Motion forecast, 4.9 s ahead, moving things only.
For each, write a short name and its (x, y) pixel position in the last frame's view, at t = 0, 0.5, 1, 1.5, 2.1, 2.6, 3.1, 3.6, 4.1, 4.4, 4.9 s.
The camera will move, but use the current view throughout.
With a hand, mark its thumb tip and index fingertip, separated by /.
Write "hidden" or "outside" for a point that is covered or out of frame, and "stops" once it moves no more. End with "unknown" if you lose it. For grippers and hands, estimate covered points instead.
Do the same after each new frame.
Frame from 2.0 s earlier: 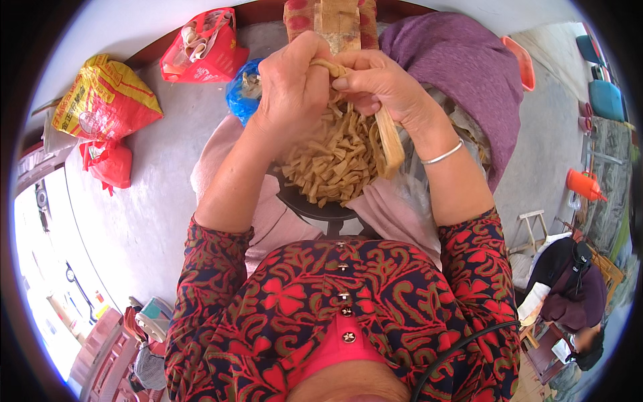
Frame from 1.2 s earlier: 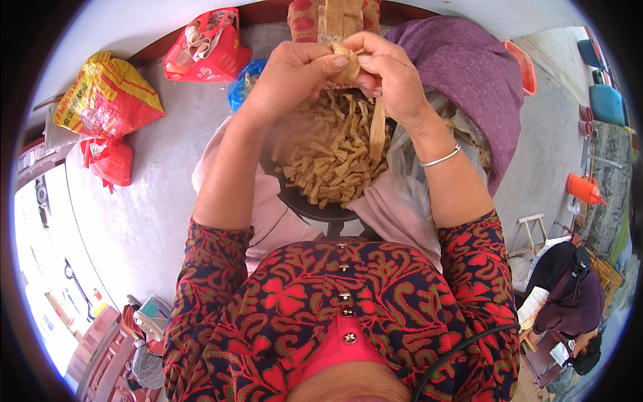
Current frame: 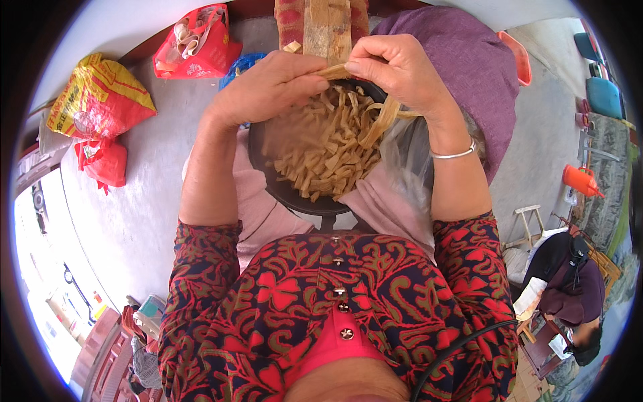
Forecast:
long tan tofu skin strip: (347, 70) (337, 24) (325, 76) (315, 56) (358, 76) (335, 47) (337, 52) (343, 48) (346, 71) (341, 49) (350, 41)
left hand: (325, 85)/(321, 81) (312, 24)/(305, 15) (268, 20)/(304, 24) (311, 53)/(323, 24) (337, 65)/(342, 58) (312, 41)/(303, 38) (308, 45)/(300, 64) (297, 45)/(280, 68) (337, 83)/(338, 74) (320, 55)/(308, 56) (315, 52)/(303, 45)
right hand: (348, 66)/(357, 72) (347, 19)/(354, 25) (310, 45)/(308, 72) (308, 59)/(307, 36) (359, 56)/(354, 69) (346, 45)/(339, 52) (363, 36)/(343, 41) (367, 47)/(365, 55) (349, 65)/(360, 74) (353, 44)/(361, 54) (355, 29)/(362, 39)

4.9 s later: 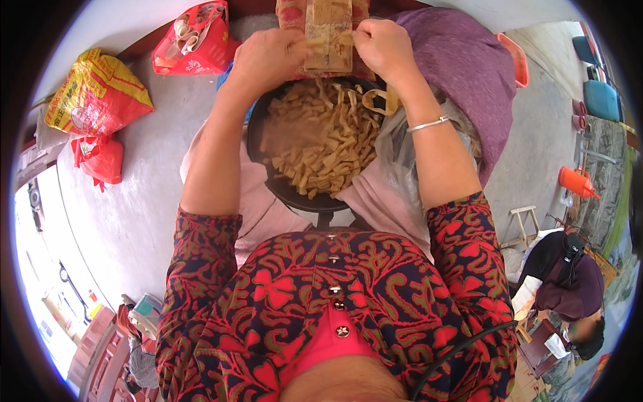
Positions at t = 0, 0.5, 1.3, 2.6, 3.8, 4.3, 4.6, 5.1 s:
long tan tofu skin strip: (350, 40) (295, 57) (333, 64) (334, 39) (340, 34) (302, 57) (352, 50) (338, 68)
left hand: (315, 50)/(303, 43) (214, 0)/(240, 12) (305, 52)/(320, 39) (276, 30)/(276, 59) (334, 28)/(355, 39) (214, 18)/(249, 19) (344, 49)/(362, 28) (319, 44)/(332, 38)
right hand: (355, 28)/(362, 38) (307, 55)/(297, 80) (335, 45)/(335, 66) (361, 40)/(356, 46) (348, 28)/(338, 42) (344, 60)/(342, 65) (335, 53)/(339, 32) (335, 41)/(337, 58)

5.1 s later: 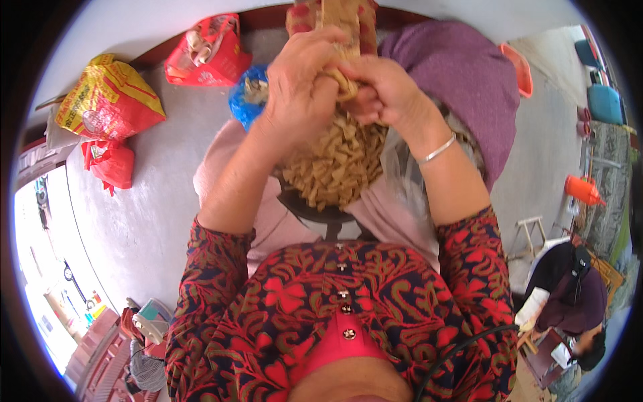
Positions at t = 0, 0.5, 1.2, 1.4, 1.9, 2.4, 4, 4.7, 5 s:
long tan tofu skin strip: (344, 84) (332, 72) (336, 66) (338, 63) (346, 74) (346, 85) hidden (350, 57) (325, 48)
left hand: (326, 61)/(338, 56) (321, 56)/(320, 54) (325, 59)/(317, 79) (295, 55)/(283, 87) (298, 65)/(288, 101) (345, 86)/(346, 89) (358, 120)/(350, 111) (296, 10)/(332, 28) outside/(266, 3)
right hand: (341, 58)/(342, 75) (338, 63)/(334, 65) (342, 68)/(338, 69) (375, 62)/(367, 64) (379, 67)/(376, 74) (354, 79)/(356, 83) unknown

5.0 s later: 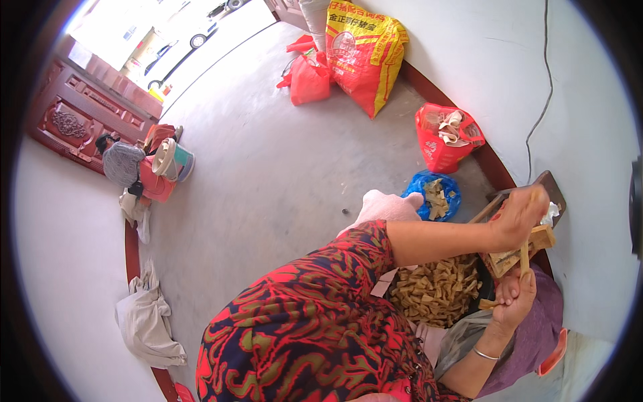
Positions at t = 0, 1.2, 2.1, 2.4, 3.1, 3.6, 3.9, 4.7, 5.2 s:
long tan tofu skin strip: (524, 256) (512, 269) (525, 267) (509, 270) (500, 283) (508, 249) (511, 249) (516, 273) (520, 266)
left hand: (543, 200)/(538, 213) (511, 253)/(512, 254) (522, 240)/(506, 246) (510, 266)/(509, 257) (509, 240)/(507, 231) (522, 201)/(519, 223) (518, 203)/(521, 212) (511, 265)/(511, 263) (511, 266)/(510, 259)
right hand: (526, 273)/(518, 273) (515, 272)/(513, 270) (530, 281)/(525, 280) (515, 272)/(510, 275) (525, 253)/(522, 256) (507, 254)/(497, 264) (503, 267)/(501, 265) (514, 273)/(511, 267) (523, 269)/(519, 262)

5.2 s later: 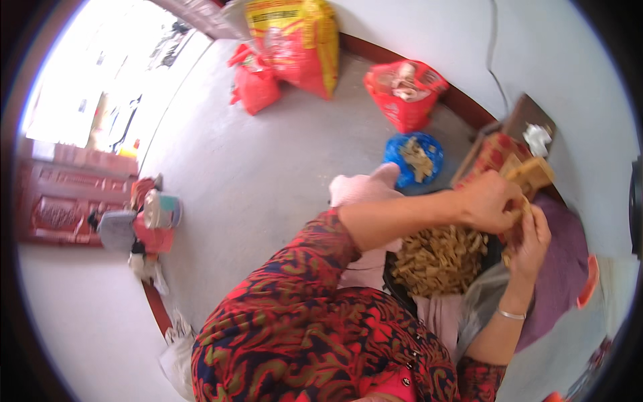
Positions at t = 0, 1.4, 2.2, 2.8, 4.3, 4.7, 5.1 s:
long tan tofu skin strip: (520, 209) (503, 222) (516, 193) (499, 197) (513, 214) (521, 214) (505, 218)
left hand: (509, 214)/(506, 205) (491, 224)/(488, 218) (487, 204)/(477, 196) (473, 111)/(486, 129) (507, 210)/(498, 209) (506, 179)/(483, 192) (499, 220)/(501, 208)
right hand: (524, 211)/(518, 204) (511, 221)/(511, 227) (523, 194)/(516, 200) (509, 209)/(492, 214) (516, 209)/(508, 213) (531, 222)/(525, 224) (512, 218)/(509, 222)

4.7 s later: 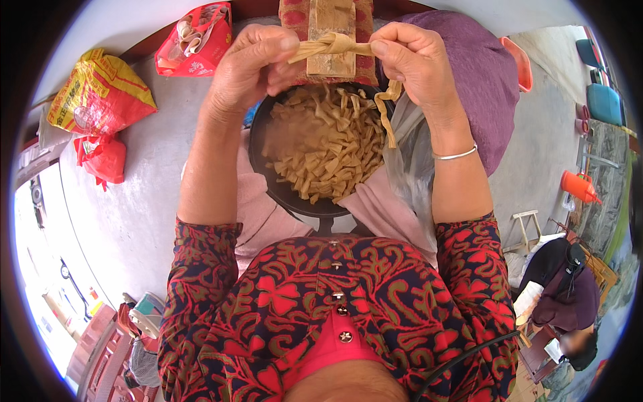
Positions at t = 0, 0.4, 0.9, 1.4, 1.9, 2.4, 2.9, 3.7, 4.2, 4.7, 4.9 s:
long tan tofu skin strip: (347, 46) (342, 65) (337, 23) (350, 94) (334, 57) (342, 72) (326, 51) (338, 45) (374, 106) (374, 129) (464, 95)
left hand: (282, 31)/(273, 67) (335, 73)/(328, 60) (315, 29)/(310, 21) (298, 23)/(332, 34) (308, 36)/(326, 11) (310, 57)/(327, 41) (306, 47)/(321, 43) (274, 35)/(260, 74) (346, 69)/(337, 49) (340, 67)/(332, 75) (343, 51)/(344, 68)
right hand: (372, 44)/(368, 52) (350, 58)/(353, 64) (347, 18)/(355, 24) (319, 47)/(311, 67) (323, 54)/(312, 54) (339, 38)/(332, 68) (324, 58)/(327, 55) (364, 45)/(356, 50) (345, 54)/(347, 61) (383, 41)/(365, 36) (413, 20)/(377, 5)

